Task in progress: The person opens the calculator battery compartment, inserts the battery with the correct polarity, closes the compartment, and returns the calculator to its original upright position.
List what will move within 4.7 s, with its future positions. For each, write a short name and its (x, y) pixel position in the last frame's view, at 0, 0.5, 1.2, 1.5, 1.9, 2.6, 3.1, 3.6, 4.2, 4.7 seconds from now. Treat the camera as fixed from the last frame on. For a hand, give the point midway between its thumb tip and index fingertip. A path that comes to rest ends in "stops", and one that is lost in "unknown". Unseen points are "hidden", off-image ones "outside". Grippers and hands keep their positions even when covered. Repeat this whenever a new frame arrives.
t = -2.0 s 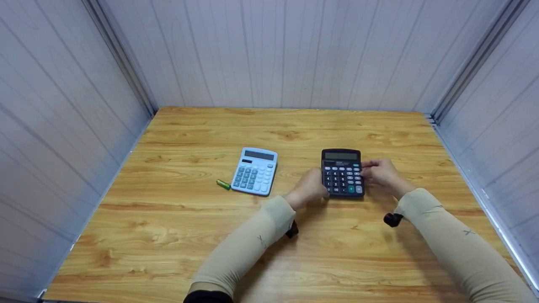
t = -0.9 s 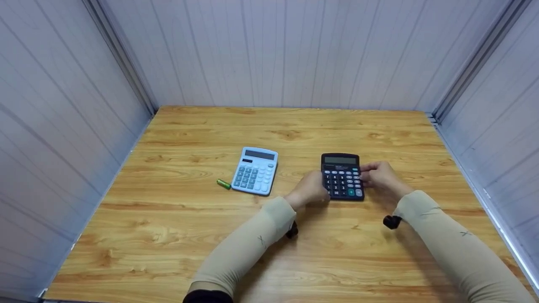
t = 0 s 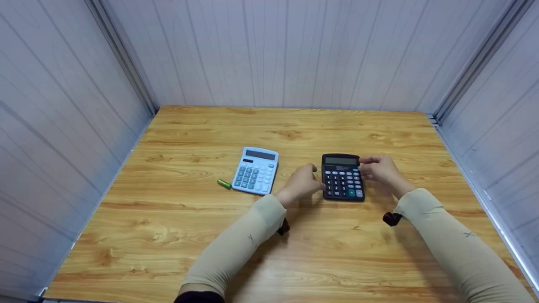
left hand: (318, 176) (312, 174) (299, 171) (294, 170) (286, 168) (271, 164) (260, 162) (251, 160) (245, 160) (240, 158)
right hand: (356, 162) (350, 159) (338, 158) (332, 159) (324, 159) (315, 160) (305, 161) (294, 162) (281, 159) (275, 159)

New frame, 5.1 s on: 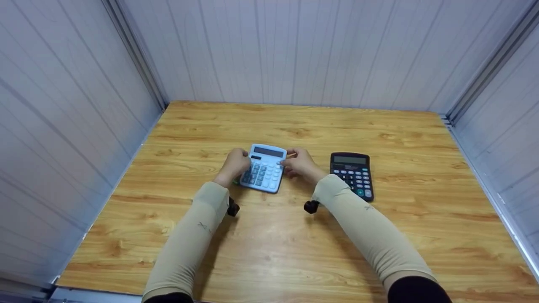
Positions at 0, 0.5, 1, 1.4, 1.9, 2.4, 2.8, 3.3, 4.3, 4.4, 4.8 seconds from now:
light blue calculator: (264, 167) (265, 168) (266, 167) (269, 165) (274, 165) (281, 163) (285, 163) (291, 163) (310, 162) stops
left hand: (245, 155) (245, 157) (247, 155) (251, 154) (255, 154) (261, 152) (265, 152) (272, 150) (292, 156) (295, 159) (298, 169)
right hand: (280, 157) (280, 157) (283, 157) (287, 155) (291, 153) (299, 152) (304, 151) (311, 150) (329, 151) stops

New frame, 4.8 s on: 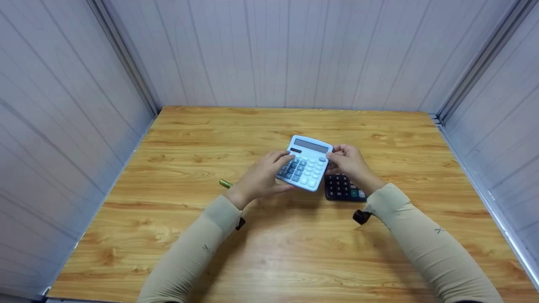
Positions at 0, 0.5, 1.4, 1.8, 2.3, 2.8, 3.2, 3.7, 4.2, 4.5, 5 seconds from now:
left hand: (292, 171) (294, 171) (292, 167) (291, 160) (288, 158) (288, 159) (288, 158) (289, 160) (292, 161) stops
right hand: (324, 153) (324, 154) (323, 148) (325, 142) (326, 141) (327, 145) (328, 147) (324, 148) (321, 151) stops

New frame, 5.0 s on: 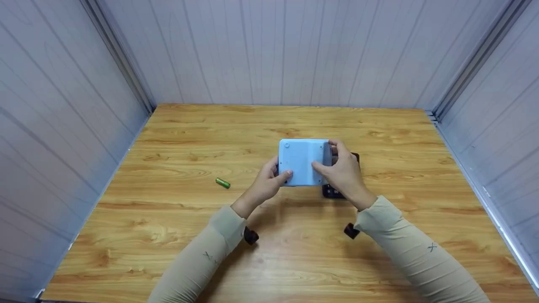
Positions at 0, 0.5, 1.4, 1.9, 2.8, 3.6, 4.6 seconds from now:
light blue calculator: (305, 162) (302, 162) (304, 162) (304, 161) (301, 161) (297, 159) (292, 157)
light blue battery cover: (323, 162) (324, 162) (326, 163) (326, 162) (322, 162) (320, 165) (312, 188)
left hand: (290, 161) (287, 160) (289, 160) (288, 159) (286, 159) (283, 157) (277, 155)
right hand: (317, 150) (318, 150) (319, 155) (317, 158) (314, 160) (313, 164) (304, 188)

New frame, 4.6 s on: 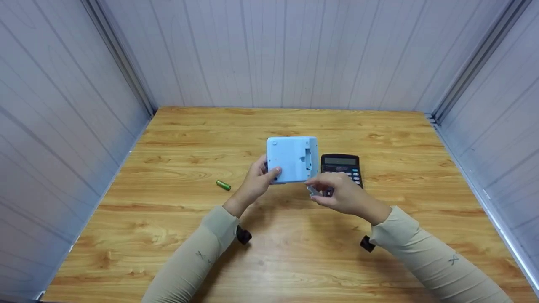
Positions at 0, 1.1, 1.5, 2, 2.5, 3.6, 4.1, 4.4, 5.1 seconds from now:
light blue calculator: (292, 159) (292, 160) (292, 161) (291, 160) (291, 161) (285, 159) (279, 157) (274, 156) (252, 149)
light blue battery cover: (312, 190) (310, 212) (310, 216) (311, 215) (312, 216) (311, 214) (309, 214) (313, 216) (313, 216)
left hand: (278, 157) (277, 158) (277, 159) (277, 159) (276, 159) (270, 158) (264, 156) (259, 155) (238, 150)
right hand: (305, 190) (305, 212) (306, 216) (307, 217) (307, 217) (306, 217) (304, 213) (297, 207) (282, 195)

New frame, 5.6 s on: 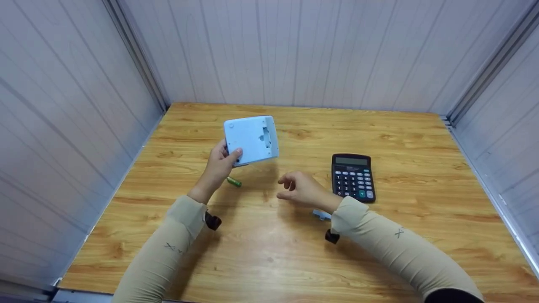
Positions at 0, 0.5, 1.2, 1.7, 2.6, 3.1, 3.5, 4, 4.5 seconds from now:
light blue calculator: (251, 141) (240, 136) (224, 132) (220, 132) (220, 129) (225, 132) (235, 135) (247, 137) (257, 140)
green battery: (234, 182) (234, 182) (234, 182) (234, 181) (236, 181) (245, 177) (258, 177) (269, 173) (282, 169)
left hand: (238, 140) (227, 136) (211, 132) (207, 133) (208, 131) (212, 132) (223, 135) (234, 137) (244, 141)
right hand: (275, 189) (260, 185) (239, 181) (231, 180) (233, 182) (244, 179) (256, 178) (266, 175) (279, 172)

